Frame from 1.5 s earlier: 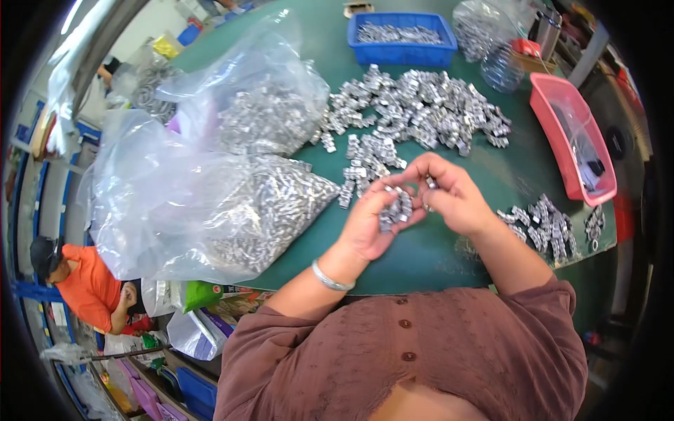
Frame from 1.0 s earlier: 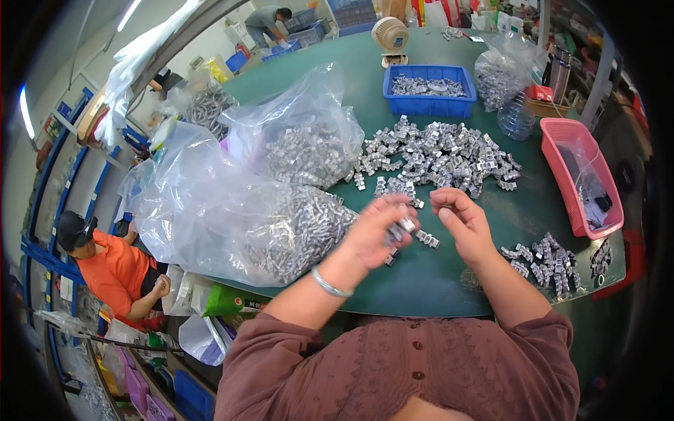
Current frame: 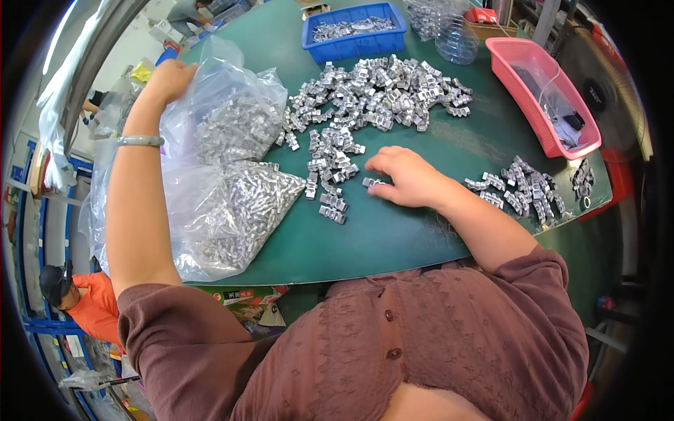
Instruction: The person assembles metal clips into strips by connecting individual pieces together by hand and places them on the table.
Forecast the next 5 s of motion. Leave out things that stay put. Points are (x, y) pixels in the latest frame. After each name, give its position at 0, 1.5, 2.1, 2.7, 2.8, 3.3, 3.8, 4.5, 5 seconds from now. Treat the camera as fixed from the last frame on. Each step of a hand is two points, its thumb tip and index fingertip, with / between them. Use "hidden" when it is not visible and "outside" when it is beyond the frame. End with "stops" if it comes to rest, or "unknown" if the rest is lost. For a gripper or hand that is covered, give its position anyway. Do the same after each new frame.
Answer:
silver metal link strip: (373, 183) (366, 163) (366, 162) (365, 163) (365, 163) (366, 158) (362, 160) (313, 142) (328, 165)
left hand: (199, 70)/(188, 81) (367, 174)/(353, 165) (368, 172)/(353, 166) (368, 173)/(353, 164) (368, 172)/(352, 164) (363, 170)/(354, 155) (360, 168)/(349, 153) (302, 144)/(304, 133) (315, 146)/(321, 143)
right hand: (376, 185)/(373, 169) (383, 152)/(375, 150) (384, 152)/(374, 149) (382, 154)/(372, 151) (382, 155)/(372, 151) (382, 151)/(374, 145) (381, 159)/(373, 139) (366, 177)/(359, 160) (367, 152)/(363, 152)

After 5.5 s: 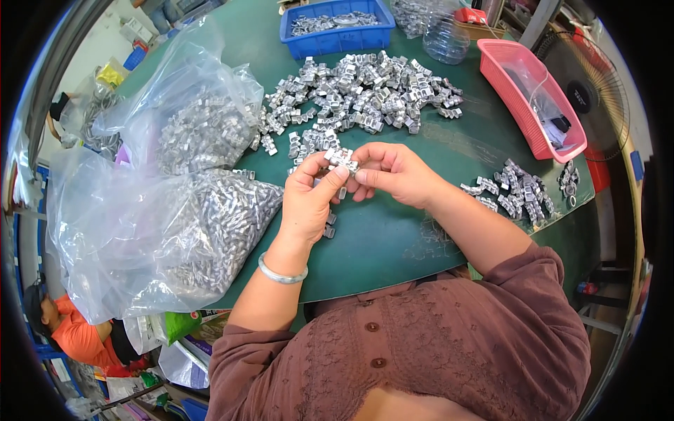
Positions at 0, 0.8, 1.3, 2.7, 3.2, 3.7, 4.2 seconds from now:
silver metal link strip: (317, 182) (328, 197) (327, 197) (336, 184) (287, 184) hidden hidden
silver metal link strip: (341, 160) (352, 162) (350, 161) (346, 157) (289, 162) hidden hidden
silver metal link strip: hidden hidden hidden hidden (333, 181) (348, 170) (340, 168)
left hand: (342, 166)/(344, 160) (325, 160)/(342, 159) (326, 162)/(339, 158) (329, 159)/(334, 143) (275, 152)/(291, 145) (298, 148)/(310, 150) (339, 167)/(338, 169)
right hand: (360, 173)/(348, 169) (372, 157)/(367, 152) (373, 155)/(366, 151) (367, 166)/(363, 153) (354, 177)/(348, 163) (363, 167)/(356, 159) (363, 168)/(350, 153)

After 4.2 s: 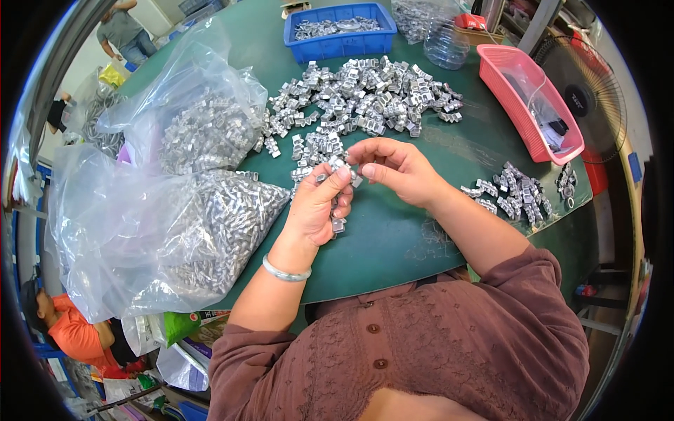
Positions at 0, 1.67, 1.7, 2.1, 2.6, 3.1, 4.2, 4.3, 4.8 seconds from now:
silver metal link strip: (344, 169) (390, 153) (403, 151) (477, 168) stops
left hand: (343, 168)/(341, 171) (314, 163)/(326, 157) (308, 163)/(318, 153) (257, 157)/(259, 136) (276, 144)/(295, 138) (334, 161)/(339, 153) (338, 170)/(343, 172) stops
right hand: (366, 170)/(354, 155) (406, 157)/(397, 146) (417, 154)/(408, 145) (493, 167)/(487, 161) (380, 139)/(378, 125) (376, 154)/(363, 158) (383, 163)/(368, 165) stops

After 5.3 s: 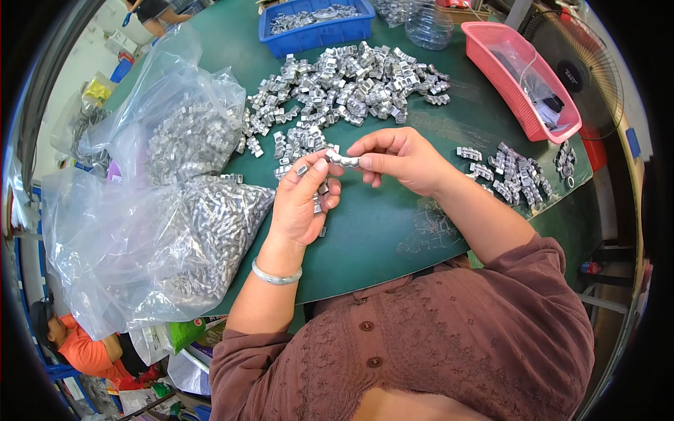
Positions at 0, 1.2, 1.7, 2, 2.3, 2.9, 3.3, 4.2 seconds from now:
silver metal link strip: (342, 159) (328, 183) hidden hidden hidden hidden hidden hidden
silver metal link strip: hidden (369, 108) (354, 178) (340, 168) (334, 163) (343, 158) (344, 158) (337, 166)
left hand: (322, 163)/(331, 155) (313, 165)/(327, 150) (343, 172)/(339, 172) (331, 166)/(333, 169) (315, 162)/(324, 168) (320, 164)/(323, 160) (321, 164)/(324, 162) (322, 166)/(325, 153)
right hand: (363, 159)/(351, 154) (382, 114)/(380, 99) (362, 175)/(342, 162) (353, 163)/(340, 151) (355, 168)/(344, 163) (366, 156)/(355, 152) unknown

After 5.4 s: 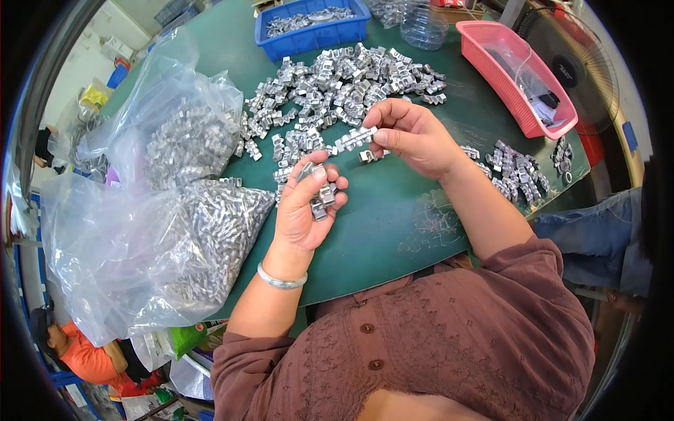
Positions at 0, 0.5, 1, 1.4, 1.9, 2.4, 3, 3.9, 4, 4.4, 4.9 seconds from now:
silver metal link strip: (356, 138) (346, 157) (340, 161) (333, 167) (314, 193) hidden hidden hidden hidden hidden hidden
silver metal link strip: (373, 155) hidden hidden hidden (371, 155) (360, 151) (339, 163) (341, 167) (342, 169) (340, 160) (327, 173)
left hand: (317, 173)/(321, 155) (320, 172)/(317, 159) (319, 170)/(319, 158) (318, 170)/(316, 152) (297, 168)/(308, 150) (331, 176)/(329, 158) (326, 177)/(326, 158) (325, 180)/(326, 156) (325, 181)/(326, 157) (325, 173)/(326, 154) (310, 170)/(315, 152)
right hand: (379, 133)/(370, 124) (371, 153)/(361, 141) (365, 165)/(359, 151) (364, 169)/(357, 168) (380, 150)/(373, 141) (373, 156)/(370, 147) (371, 147)/(360, 135) (365, 160)/(355, 157) (366, 162)/(354, 156) (362, 163)/(355, 153) (375, 142)/(366, 135)

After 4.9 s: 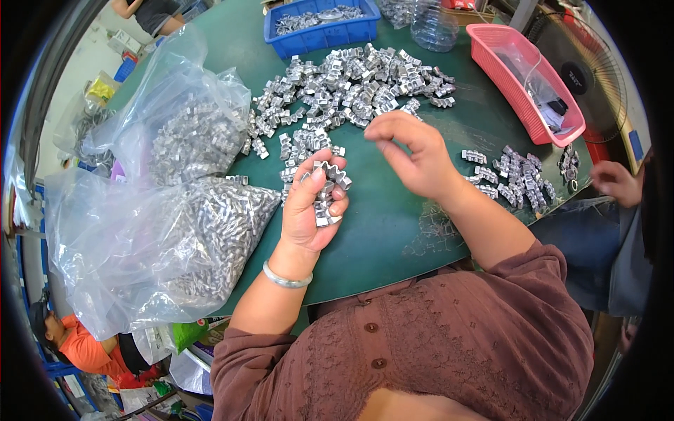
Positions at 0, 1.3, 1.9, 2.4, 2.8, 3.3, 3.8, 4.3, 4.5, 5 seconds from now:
silver metal link strip: hidden (376, 132) (368, 138) (355, 151) (353, 152) (355, 154) (352, 153) (338, 156) (335, 164) (334, 173)
silver metal link strip: hidden hidden hidden (412, 110) (412, 110) (412, 110) (412, 110) (402, 118) (399, 121) (390, 127)
left hand: (317, 171)/(322, 152) (166, 98)/(160, 108) (342, 142)/(350, 142) (330, 152)/(340, 153) (329, 155)/(338, 156) (332, 157)/(339, 155) (330, 157)/(338, 140) (322, 153)/(332, 137) (319, 152)/(334, 142) (329, 158)/(338, 148)
right hand: (383, 144)/(374, 137) (388, 132)/(381, 126) (387, 133)/(378, 124) (381, 144)/(368, 138) (379, 149)/(365, 142) (378, 147)/(369, 145) (375, 158)/(368, 143) (404, 120)/(399, 103) (416, 132)/(409, 122) (401, 129)/(390, 119)

